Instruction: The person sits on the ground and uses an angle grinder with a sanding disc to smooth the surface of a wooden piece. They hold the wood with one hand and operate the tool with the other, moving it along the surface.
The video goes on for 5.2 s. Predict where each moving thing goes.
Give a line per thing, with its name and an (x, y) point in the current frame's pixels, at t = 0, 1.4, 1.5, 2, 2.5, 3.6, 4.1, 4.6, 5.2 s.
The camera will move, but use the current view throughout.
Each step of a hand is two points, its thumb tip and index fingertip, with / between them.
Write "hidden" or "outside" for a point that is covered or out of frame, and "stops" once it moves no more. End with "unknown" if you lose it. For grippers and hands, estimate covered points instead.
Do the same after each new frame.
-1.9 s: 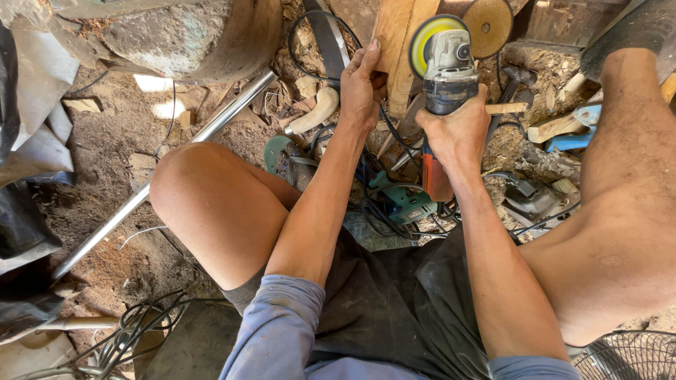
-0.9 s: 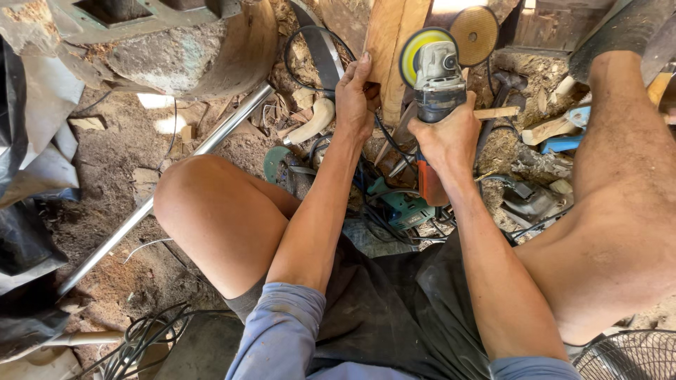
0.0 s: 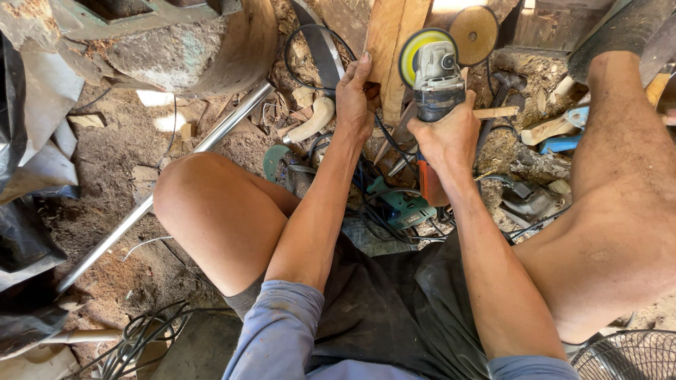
orange and black angle grinder with yellow disc: (438, 112) (449, 117) (454, 118) (465, 113) (464, 112) (475, 110) (466, 108) stops
long flat wooden piece: (394, 51) (400, 49) (407, 50) (415, 49) stops
left hand: (365, 61)/(375, 63) (376, 62)/(381, 59) (383, 61)/(388, 58) (392, 56)/(395, 54) stops
right hand: (413, 123)/(449, 102) (422, 130)/(463, 109) (428, 129)/(471, 107) (436, 126)/(487, 101) (439, 124)/(484, 102) (449, 122)/(487, 97) (442, 125)/(482, 97) stops

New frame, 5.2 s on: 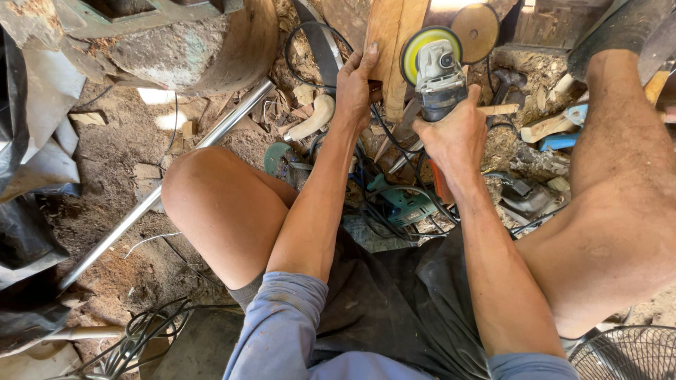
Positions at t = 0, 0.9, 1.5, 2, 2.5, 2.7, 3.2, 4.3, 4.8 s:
orange and black angle grinder with yellow disc: (441, 109) (442, 108) (444, 109) (458, 102) (451, 106) (452, 108) (453, 106) (455, 103) (442, 107)
long flat wooden piece: (393, 46) (396, 49) (400, 48) (406, 47) (406, 49) (406, 51) (407, 52) (384, 51) (386, 51)
left hand: (374, 50)/(376, 50) (377, 50)/(381, 49) (379, 51)/(383, 49) (384, 47)/(385, 50) (389, 46)/(392, 51) (390, 48)/(393, 53) (392, 46)/(395, 49) (371, 50)/(366, 47) (377, 46)/(369, 41)
right hand: (419, 123)/(462, 96) (417, 119)/(474, 89) (421, 119)/(465, 94) (431, 119)/(472, 96) (425, 120)/(475, 98) (427, 119)/(477, 97) (426, 118)/(477, 97) (431, 117)/(470, 91) (420, 119)/(458, 94)

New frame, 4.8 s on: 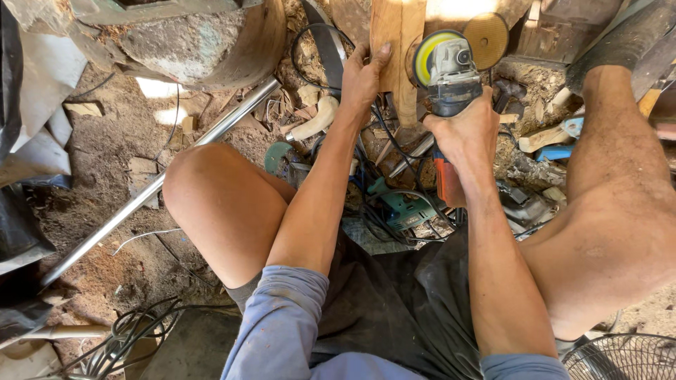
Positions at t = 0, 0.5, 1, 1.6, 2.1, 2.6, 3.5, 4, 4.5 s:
left hand: (390, 46)/(381, 42) (390, 47)/(381, 42) (393, 47)/(386, 40) (392, 49)/(375, 42) (393, 48)/(379, 42) (393, 48)/(377, 42) (385, 39)/(381, 35) (387, 36)/(371, 31) (387, 36)/(379, 29)

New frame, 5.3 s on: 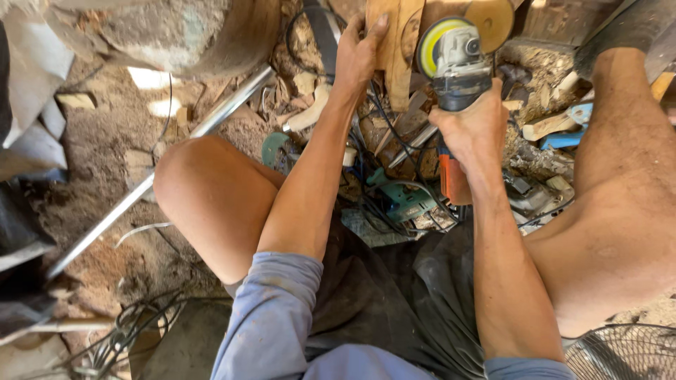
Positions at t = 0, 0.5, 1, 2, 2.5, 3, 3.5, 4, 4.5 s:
orange and black angle grinder with yellow disc: (459, 101) (452, 102) (456, 99) (453, 97) (472, 95) (456, 95) (454, 97) (448, 99) (445, 97)
left hand: (385, 26)/(368, 16) (388, 30)/(371, 16) (387, 32)/(371, 18) (386, 33)/(371, 20) (387, 29)/(379, 18) (386, 29)/(372, 18) (387, 28)/(382, 19) (384, 26)/(367, 18) (384, 25)/(374, 14)
right hand: (435, 115)/(472, 89) (426, 115)/(458, 91) (430, 111)/(460, 87) (428, 112)/(449, 89) (446, 106)/(486, 76) (432, 113)/(468, 83) (426, 112)/(467, 83) stops

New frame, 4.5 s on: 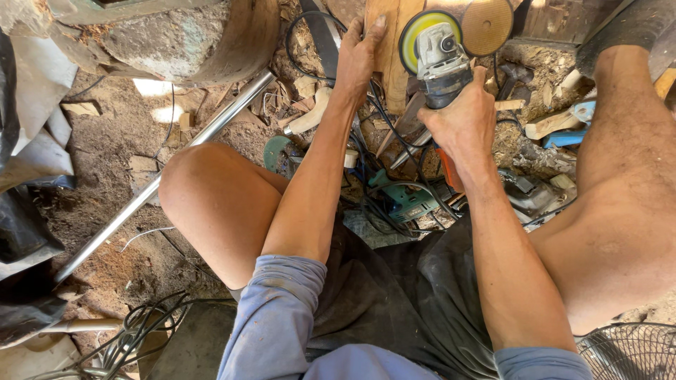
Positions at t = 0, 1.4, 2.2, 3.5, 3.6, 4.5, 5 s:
orange and black angle grinder with yellow disc: (445, 93) (469, 98) (455, 90) (453, 91) stops
left hand: (382, 22)/(372, 12) (385, 28)/(376, 26) (397, 32)/(387, 20) (398, 33)/(390, 23) (398, 32)/(389, 23) stops
right hand: (422, 112)/(464, 77) (440, 113)/(474, 81) (429, 105)/(457, 83) (426, 103)/(458, 82) (426, 103)/(459, 81) (426, 113)/(465, 85) (426, 111)/(465, 82)

